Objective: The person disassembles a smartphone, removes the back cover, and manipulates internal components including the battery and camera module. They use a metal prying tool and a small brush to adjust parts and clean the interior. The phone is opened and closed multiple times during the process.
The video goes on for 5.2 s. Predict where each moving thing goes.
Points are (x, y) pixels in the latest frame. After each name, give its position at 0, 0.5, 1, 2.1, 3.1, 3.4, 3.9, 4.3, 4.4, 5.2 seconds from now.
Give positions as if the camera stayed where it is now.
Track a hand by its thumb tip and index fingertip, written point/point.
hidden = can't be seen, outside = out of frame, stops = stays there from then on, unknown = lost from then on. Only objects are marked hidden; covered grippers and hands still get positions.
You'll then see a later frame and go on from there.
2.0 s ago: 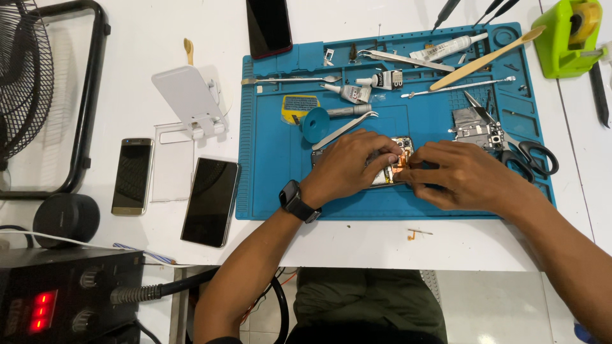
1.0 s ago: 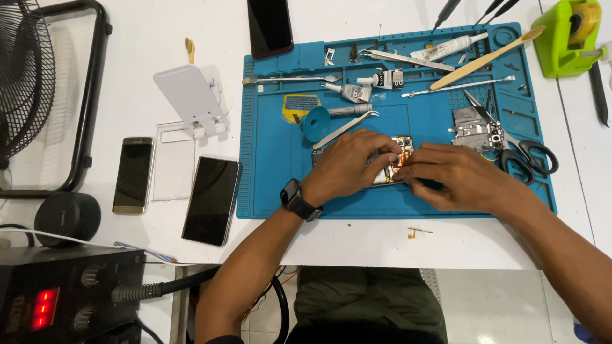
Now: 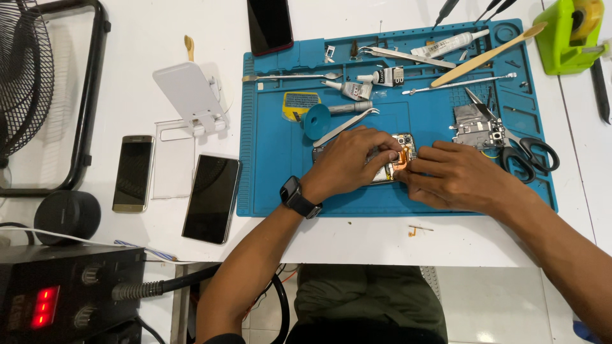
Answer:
left hand: (393, 155)/(398, 152) (393, 155)/(397, 152) (394, 154)/(397, 151) (393, 155)/(400, 151) (392, 154)/(399, 150) (392, 153)/(399, 148) (392, 153)/(399, 149) (393, 154)/(396, 150) (393, 154)/(396, 150) (384, 191)/(380, 138)
right hand: (405, 182)/(401, 173) (413, 178)/(394, 174) (411, 183)/(397, 175) (425, 169)/(395, 174) (418, 174)/(396, 173) (415, 181)/(398, 173) (415, 181)/(396, 173) (413, 181)/(397, 175) (416, 181)/(397, 175) (496, 125)/(481, 89)

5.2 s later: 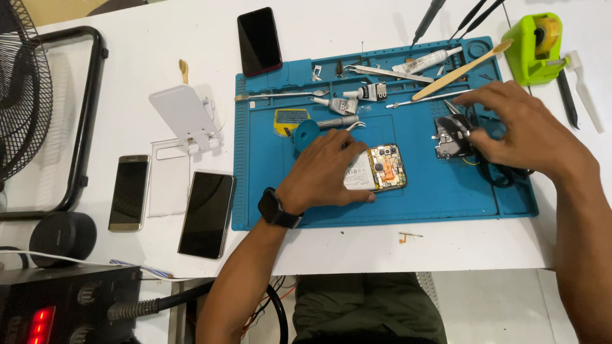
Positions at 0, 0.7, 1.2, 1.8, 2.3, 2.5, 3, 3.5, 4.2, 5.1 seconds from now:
black and silver motherboard cover: (456, 137) (456, 137) (455, 138) (448, 143) (457, 137) (458, 136) (447, 137) (436, 124) (417, 114) (460, 84)
yellow-labelled bottle with blue cap: (298, 129) (296, 120) (294, 113) (288, 120) stops
left hand: (373, 200)/(366, 150) (302, 128)/(306, 116) (274, 102)/(279, 93) (360, 134)/(357, 127) (399, 179)/(400, 152) (399, 178)/(400, 151) (396, 162)/(401, 142) (428, 130)/(433, 106) (408, 120)/(408, 109) (373, 111)/(378, 103)
right hand: (473, 134)/(457, 101) (450, 151)/(439, 135) (453, 143)/(441, 130) (423, 137)/(415, 123) (450, 154)/(441, 110) (453, 148)/(449, 122) (452, 124)/(444, 118) (439, 124)/(441, 107) (416, 146)/(431, 100) (477, 98)/(465, 87)

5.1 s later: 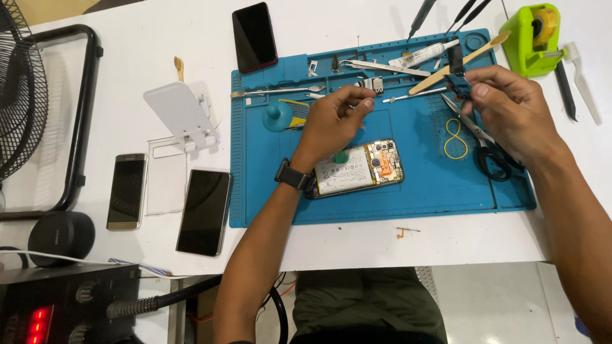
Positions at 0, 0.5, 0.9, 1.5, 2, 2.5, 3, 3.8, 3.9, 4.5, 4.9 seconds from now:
black and silver motherboard cover: (458, 76) (415, 128) (425, 127) (424, 127) (423, 120) stops
small metal bracket: hidden hidden hidden hidden (387, 145) (392, 142) (392, 153) (379, 163) (382, 168) (391, 162) (391, 161)
left hand: (370, 104)/(375, 97) (373, 109)/(375, 101) (394, 101)/(389, 101) (393, 125)/(393, 128) (382, 155)/(382, 145) (388, 156)/(394, 148) (383, 165)/(388, 156) (377, 178)/(374, 178) (378, 176)/(382, 177) (373, 181)/(376, 181) (376, 181)/(368, 185)
right hand: (475, 90)/(463, 79) (422, 157)/(420, 126) (432, 154)/(430, 124) (418, 137)/(420, 129) (391, 163)/(386, 150) (398, 153)/(391, 157) (399, 159)/(392, 166) (384, 166)/(385, 158) (385, 163)/(392, 159) (392, 155)/(392, 148) (393, 156)/(393, 148)

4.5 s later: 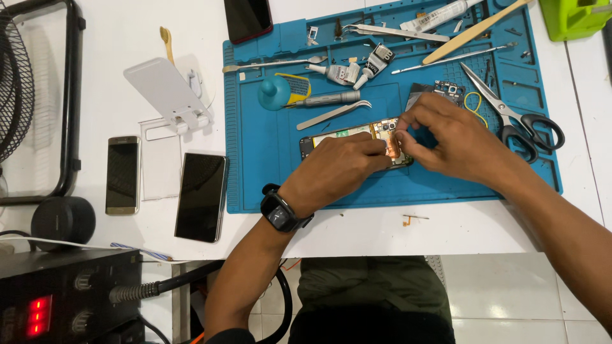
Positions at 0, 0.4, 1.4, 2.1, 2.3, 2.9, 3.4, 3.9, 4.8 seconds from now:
left hand: (377, 165)/(381, 165) (380, 165)/(371, 169) (374, 163)/(375, 168) (374, 167)/(376, 164) (375, 166)/(379, 161) (380, 162)/(371, 174) (384, 164)/(383, 169) (388, 169)/(386, 169) (380, 156)/(379, 162)

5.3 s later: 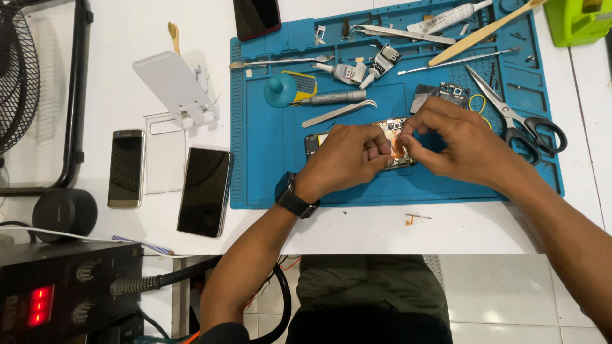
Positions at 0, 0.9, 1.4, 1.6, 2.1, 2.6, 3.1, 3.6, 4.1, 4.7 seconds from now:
gray precision screwdriver: (337, 97) (337, 97) (337, 97) (344, 96) (349, 62) (377, 88) (377, 88) (376, 91) (355, 92) (364, 106)
left hand: (391, 159)/(387, 160) (386, 159)/(385, 159) (379, 124)/(376, 123) (321, 101)/(339, 83) (362, 89)/(321, 32) (391, 114)/(370, 63) (390, 115)/(369, 65) (391, 117)/(367, 69) (369, 110)/(330, 61) (377, 124)/(346, 81)
right hand: (406, 141)/(404, 136) (408, 133)/(411, 128) (415, 130)/(421, 122) (416, 129)/(418, 113) (419, 126)/(431, 108) (417, 128)/(429, 112) (419, 127)/(430, 114) (420, 128)/(434, 114) (420, 126)/(436, 109) (418, 127)/(434, 115)

